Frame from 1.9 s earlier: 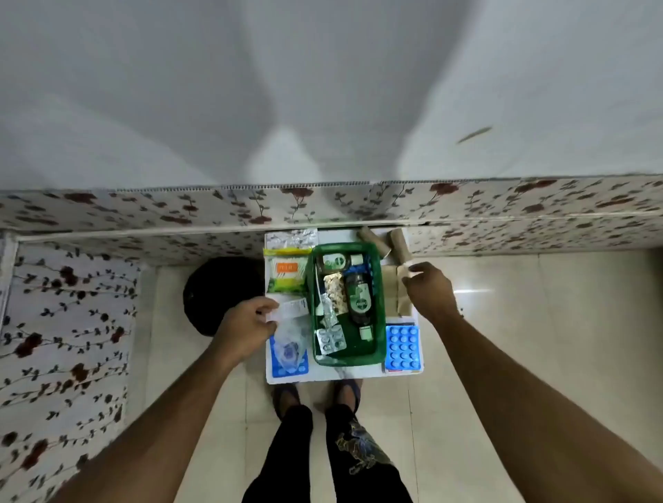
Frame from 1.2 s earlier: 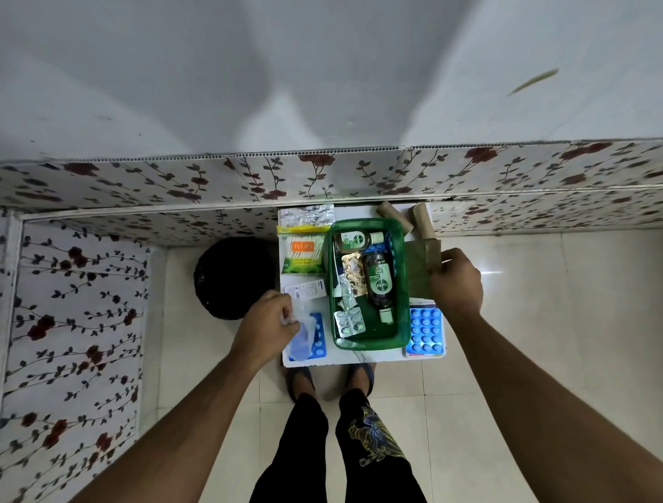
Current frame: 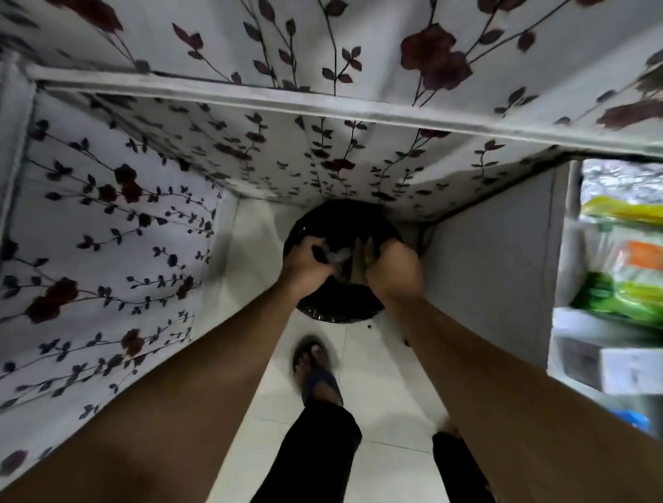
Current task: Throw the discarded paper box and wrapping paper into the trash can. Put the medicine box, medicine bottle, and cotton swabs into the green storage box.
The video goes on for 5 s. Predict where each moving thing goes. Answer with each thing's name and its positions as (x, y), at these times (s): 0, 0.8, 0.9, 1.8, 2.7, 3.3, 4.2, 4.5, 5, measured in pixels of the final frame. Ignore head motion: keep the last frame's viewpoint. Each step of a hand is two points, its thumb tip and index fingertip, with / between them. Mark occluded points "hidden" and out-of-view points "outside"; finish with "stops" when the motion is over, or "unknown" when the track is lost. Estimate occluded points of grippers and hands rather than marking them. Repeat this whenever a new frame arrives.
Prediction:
small white and green medicine box: (616, 368) (616, 368) (616, 368) outside outside outside outside stops
small blue and white medicine bottle: outside outside outside outside outside outside outside (655, 474) outside
left hand: (336, 265)/(320, 244) outside outside outside outside outside outside outside outside
right hand: (374, 247)/(379, 261) outside outside outside outside outside outside outside outside

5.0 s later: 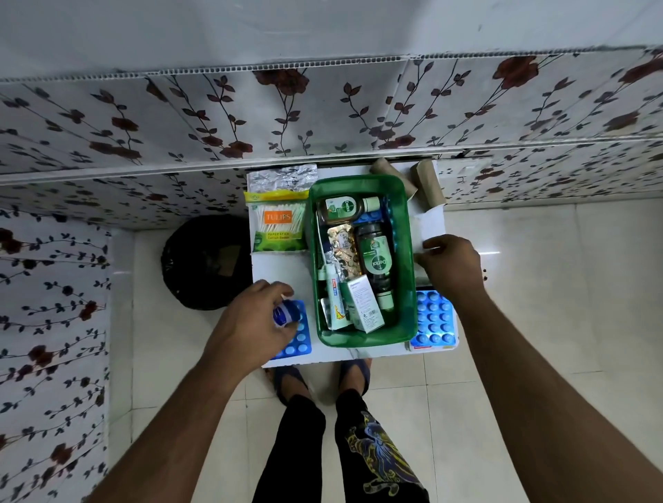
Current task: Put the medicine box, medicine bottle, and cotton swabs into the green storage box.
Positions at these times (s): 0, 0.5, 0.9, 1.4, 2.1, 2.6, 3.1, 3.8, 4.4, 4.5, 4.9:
small blue and white medicine bottle: (284, 313) (377, 215) (373, 211) (373, 211) (373, 211) (373, 211) (373, 211) hidden hidden hidden hidden
white gauze roll: (422, 268) (436, 242) (449, 217) (328, 236) stops
yellow-green packet of cotton swabs: (278, 221) (278, 221) (278, 221) (278, 221) (280, 221) (280, 225) (256, 238) (363, 212) (360, 219) stops
brown paper tube: (429, 184) (429, 184) (429, 184) (429, 184) (425, 179) (430, 188) (433, 199) (450, 204) (391, 270) (387, 275) (389, 284)
left hand: (296, 320)/(290, 288) (382, 228)/(376, 199) (360, 212)/(361, 188) (266, 226)/(273, 217) (284, 220)/(251, 214) (282, 228)/(252, 199) (253, 235)/(242, 208) (356, 237)/(343, 191) (325, 212)/(317, 189) (304, 219)/(304, 201) (275, 261)/(285, 248)
right hand: (417, 256)/(423, 245) (445, 256)/(449, 248) (452, 234)/(459, 221) (346, 246)/(344, 238) (425, 185)/(433, 188) (430, 187)/(436, 188) (434, 185)/(433, 201) (457, 195)/(452, 196) (387, 274)/(401, 273) (381, 294)/(399, 278) (400, 259)/(409, 270)

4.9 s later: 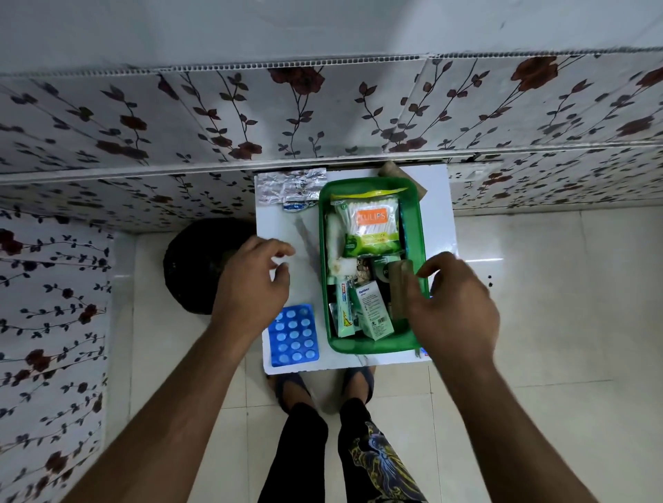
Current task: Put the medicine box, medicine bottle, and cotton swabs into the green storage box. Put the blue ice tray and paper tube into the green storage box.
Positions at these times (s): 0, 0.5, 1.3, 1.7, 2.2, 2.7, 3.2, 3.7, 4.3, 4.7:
brown paper tube: (403, 178) (403, 178) (403, 178) (403, 178) (403, 178) (403, 178) (395, 175) (431, 186) (462, 220) (448, 234)
blue blister tray: (292, 335) (296, 334) (366, 297) (366, 310) hidden hidden hidden hidden hidden hidden
blue blister tray: hidden (444, 322) (472, 312) (477, 285) (355, 309) (377, 314) stops
silver foil pill strip: (290, 187) (290, 187) (290, 187) (290, 187) (290, 187) (290, 187) (294, 186) (263, 209) (377, 295) (371, 305)
left hand: (283, 264)/(294, 251) (297, 345)/(284, 309) (351, 277)/(368, 258) (331, 290)/(349, 272) (293, 244)/(307, 238) (288, 206)/(285, 191) (300, 198)/(254, 171) (249, 216)/(248, 201) (367, 301)/(348, 250) (351, 300)/(355, 260)
right hand: (414, 263)/(423, 274) (434, 321)/(462, 299) (479, 302)/(492, 294) (487, 263)/(492, 255) (372, 304)/(370, 274) (419, 213)/(421, 199) (392, 168)/(401, 185) (434, 187)/(436, 193) (466, 224)/(462, 224) (445, 239)/(444, 245)

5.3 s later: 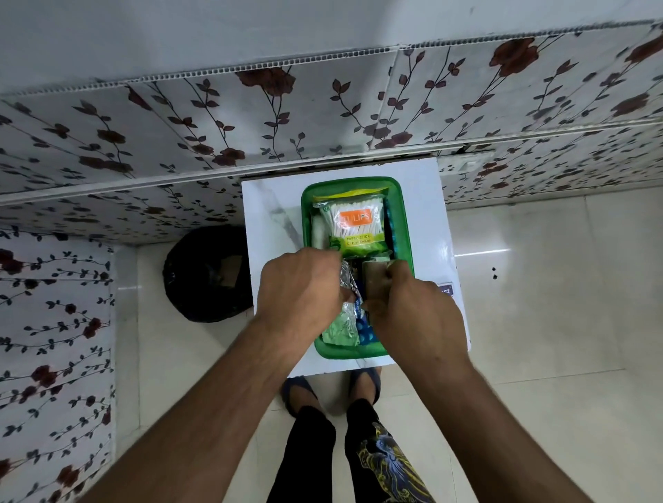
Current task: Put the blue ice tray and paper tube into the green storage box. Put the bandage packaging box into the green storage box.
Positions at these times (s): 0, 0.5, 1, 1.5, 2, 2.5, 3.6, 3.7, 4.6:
brown paper tube: (394, 287) (394, 287) (394, 287) (394, 287) (394, 287) (394, 287) hidden hidden (408, 284)
brown paper tube: (377, 280) (376, 278) (384, 297) (384, 297) (384, 297) (384, 297) hidden hidden (390, 285)
Hansaplast bandage pack: (446, 291) (446, 291) (446, 291) (513, 309) (520, 286) (347, 223) (340, 230) (337, 230) (349, 222)
Hansaplast bandage pack: hidden hidden hidden (452, 296) (452, 296) (448, 304) (347, 299) (341, 301) (353, 300)
green plastic storage box: (358, 268) (358, 268) (358, 268) (358, 268) (358, 268) (358, 268) (358, 268) (358, 268) (376, 264)
left hand: (350, 288)/(333, 263) (345, 281)/(343, 259) (402, 244)/(404, 237) (444, 243)/(451, 239) (448, 247)/(451, 223) (332, 228)/(320, 177) (307, 243)/(307, 217) (307, 249)/(307, 223) (321, 269)/(318, 281)
right hand: (377, 291)/(389, 279) (384, 287)/(388, 280) (447, 320)/(471, 305) (480, 312)/(494, 316) (484, 297)/(496, 300) (459, 299)/(478, 279) (365, 299)/(379, 277) (359, 301)/(378, 275) (434, 287)/(425, 282)

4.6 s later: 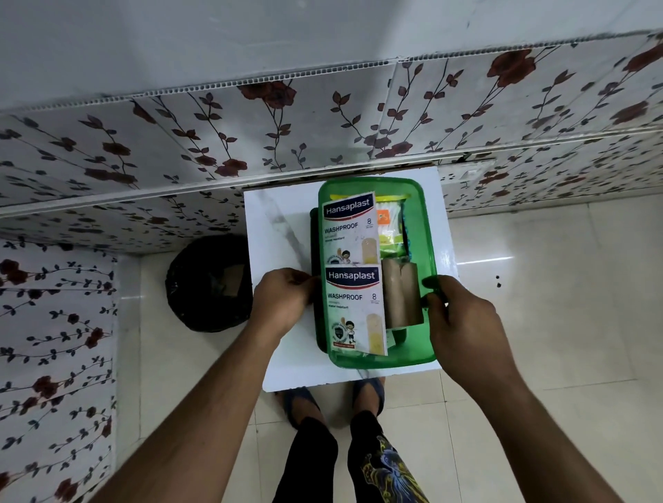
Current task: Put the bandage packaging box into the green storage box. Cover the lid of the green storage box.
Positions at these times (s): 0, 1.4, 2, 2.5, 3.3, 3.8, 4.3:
green plastic storage box: (378, 273) (355, 267) stops
green lid with yellow label: (315, 259) (350, 266) stops
left hand: (323, 278)/(320, 290) (331, 240)/(310, 213) (321, 167)/(330, 181) (313, 169)/(321, 165) (316, 168)/(329, 182) (308, 178)/(313, 185) (335, 333)/(323, 302)
right hand: (437, 296)/(428, 291) (388, 256)/(390, 243) (397, 174)/(374, 190) (394, 178)/(382, 176) (392, 171)/(378, 194) (395, 187)/(386, 194) (382, 329)/(392, 284)

